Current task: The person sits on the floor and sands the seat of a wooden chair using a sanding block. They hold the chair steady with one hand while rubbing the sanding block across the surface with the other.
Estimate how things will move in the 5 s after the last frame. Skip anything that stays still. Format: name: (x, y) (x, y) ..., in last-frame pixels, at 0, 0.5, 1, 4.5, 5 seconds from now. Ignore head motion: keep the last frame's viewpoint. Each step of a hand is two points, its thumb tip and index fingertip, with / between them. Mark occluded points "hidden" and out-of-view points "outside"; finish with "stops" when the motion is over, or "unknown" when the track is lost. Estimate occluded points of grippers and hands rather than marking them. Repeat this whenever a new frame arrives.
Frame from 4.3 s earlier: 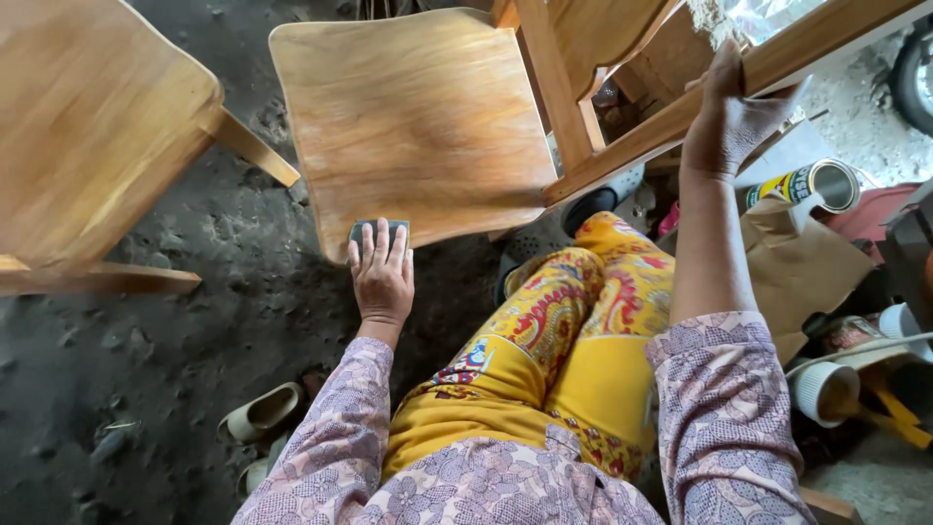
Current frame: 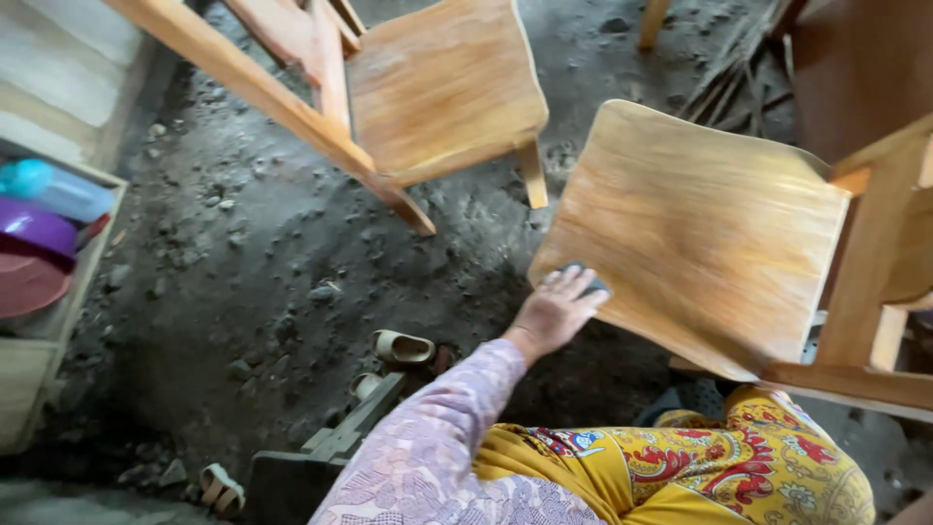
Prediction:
small grey sanding block: (582, 280) (600, 283) (665, 291) (642, 255) (763, 287)
left hand: (597, 311)/(606, 293) (626, 311)/(633, 295) (665, 318)/(686, 314) (645, 284)/(662, 267) (758, 320)/(778, 309)

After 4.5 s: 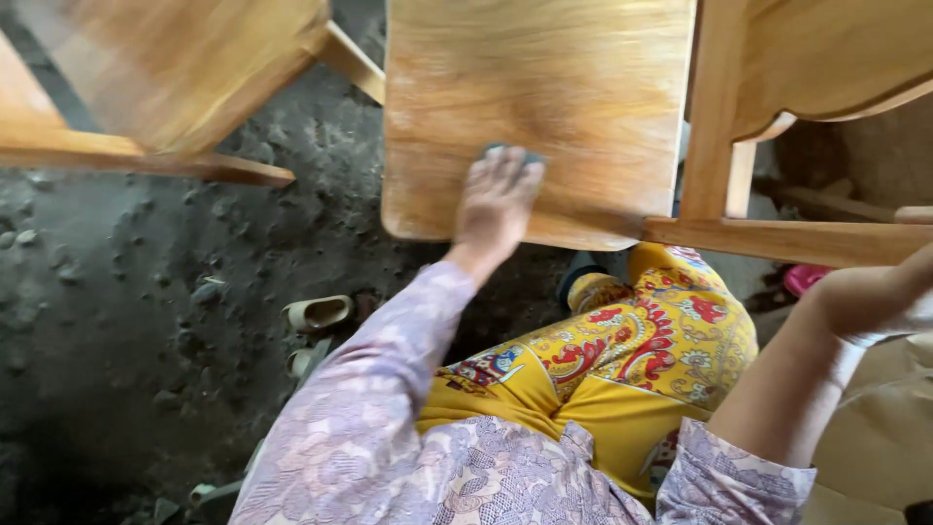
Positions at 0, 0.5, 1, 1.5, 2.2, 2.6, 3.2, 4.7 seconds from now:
small grey sanding block: (510, 160) (645, 155) (476, 210) (561, 214) (376, 259) (373, 275) (376, 285) (697, 266)
left hand: (524, 193)/(536, 168) (647, 194)/(665, 174) (487, 244)/(499, 224) (571, 250)/(584, 240) (372, 273)/(372, 252) (365, 276)/(369, 270) (360, 281)/(370, 281) (708, 295)/(730, 273)
right hand: outside/(897, 229) outside/(922, 244) outside outside outside outside (872, 278)/outside outside

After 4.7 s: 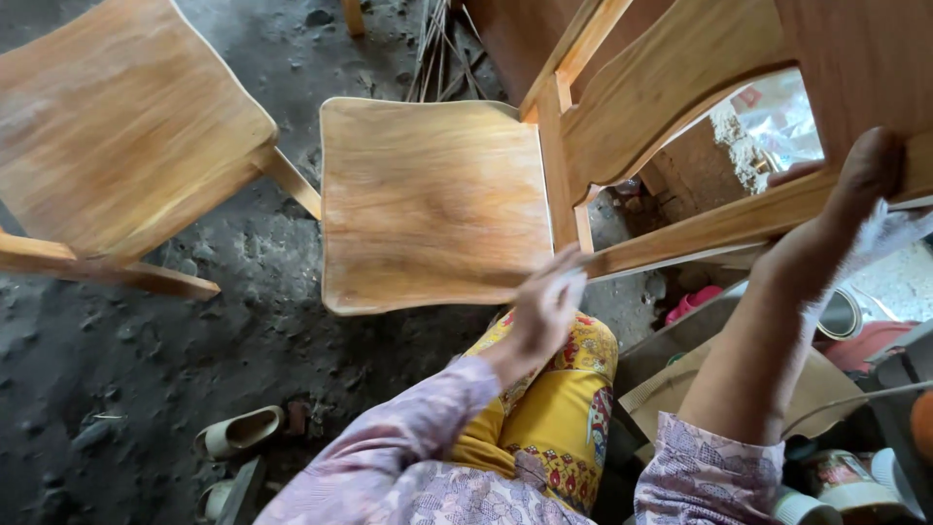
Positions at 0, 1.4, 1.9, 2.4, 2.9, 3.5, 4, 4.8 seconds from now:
small grey sanding block: (569, 262) (637, 236) (645, 243) (569, 262) (697, 214) (785, 181) (709, 215) (485, 297)
left hand: (580, 279)/(589, 264) (657, 263)/(656, 234) (669, 282)/(670, 252) (580, 278)/(575, 263) (709, 272)/(725, 236) (820, 237)/(861, 187) (721, 264)/(749, 223) (460, 282)/(471, 290)
right hand: (881, 141)/(842, 173) (854, 170)/(811, 161) (832, 169)/(801, 169) (839, 169)/(809, 167) outside/(886, 159) outside/(921, 107) (891, 184)/(903, 167) (513, 312)/(501, 300)

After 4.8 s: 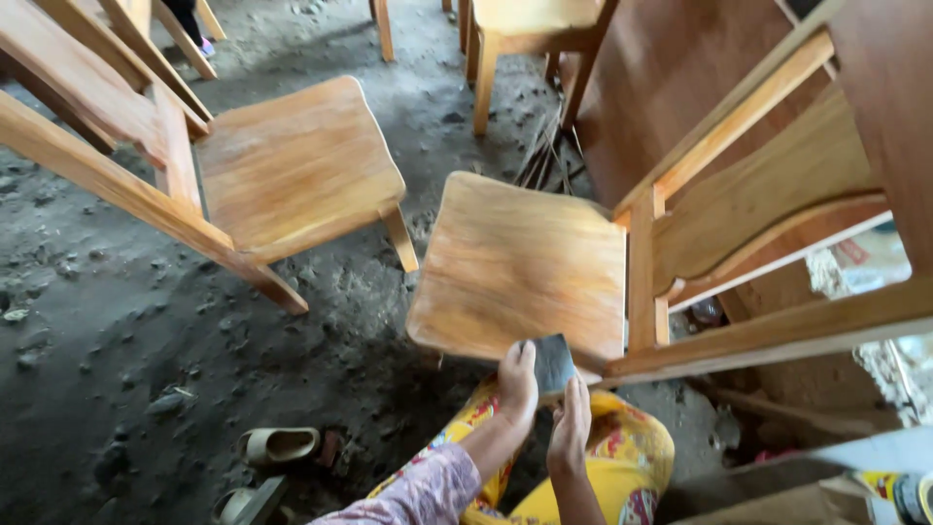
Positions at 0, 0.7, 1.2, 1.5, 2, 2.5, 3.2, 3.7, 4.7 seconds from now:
small grey sanding block: (550, 363) (576, 328) (566, 324) (461, 306) (550, 309) (542, 309) (497, 312) (487, 322) (587, 340)
left hand: (528, 343)/(537, 354) (504, 306)/(503, 301) (441, 275)/(416, 267) (439, 271)/(420, 270) (436, 256)/(430, 280) (437, 259)/(429, 281) (435, 258)/(426, 283) (436, 254)/(429, 282) (436, 257)/(424, 276)
right hand: (575, 381)/(565, 368) (574, 332)/(571, 322) (553, 334)/(556, 309) (455, 325)/(450, 303) (540, 318)/(540, 315) (541, 331)/(527, 308) (493, 336)/(485, 316) (480, 349)/(475, 328) (575, 357)/(574, 338)

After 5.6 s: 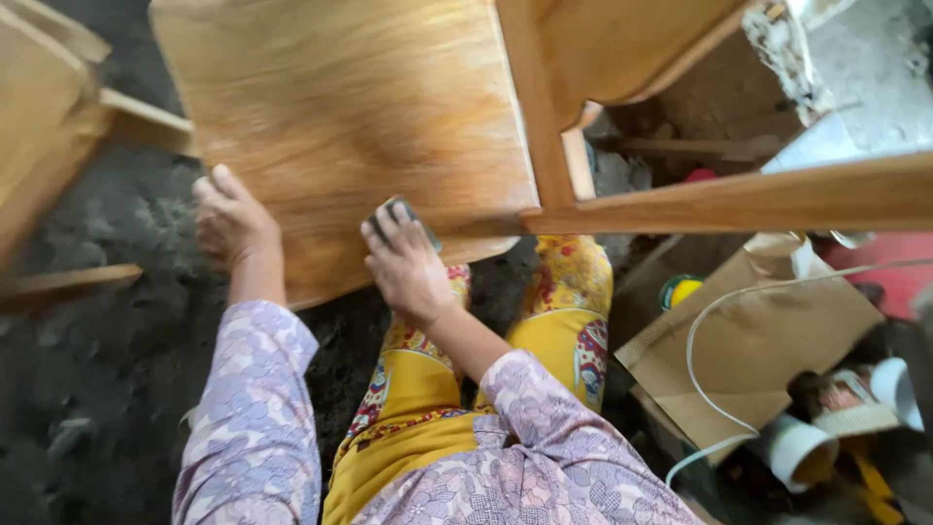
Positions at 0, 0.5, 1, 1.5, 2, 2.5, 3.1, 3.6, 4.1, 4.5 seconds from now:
small grey sanding block: (399, 225) (460, 179) (426, 177) (472, 155) (335, 210) (375, 155) (472, 145) (453, 196) (344, 251) (465, 142)
right hand: (370, 257)/(363, 225) (437, 210)/(438, 178) (433, 206)/(410, 181) (455, 160)/(455, 138) (340, 226)/(325, 208) (380, 179)/(367, 159) (459, 153)/(455, 141) (446, 208)/(443, 187) (355, 267)/(338, 253) (461, 148)/(457, 143)

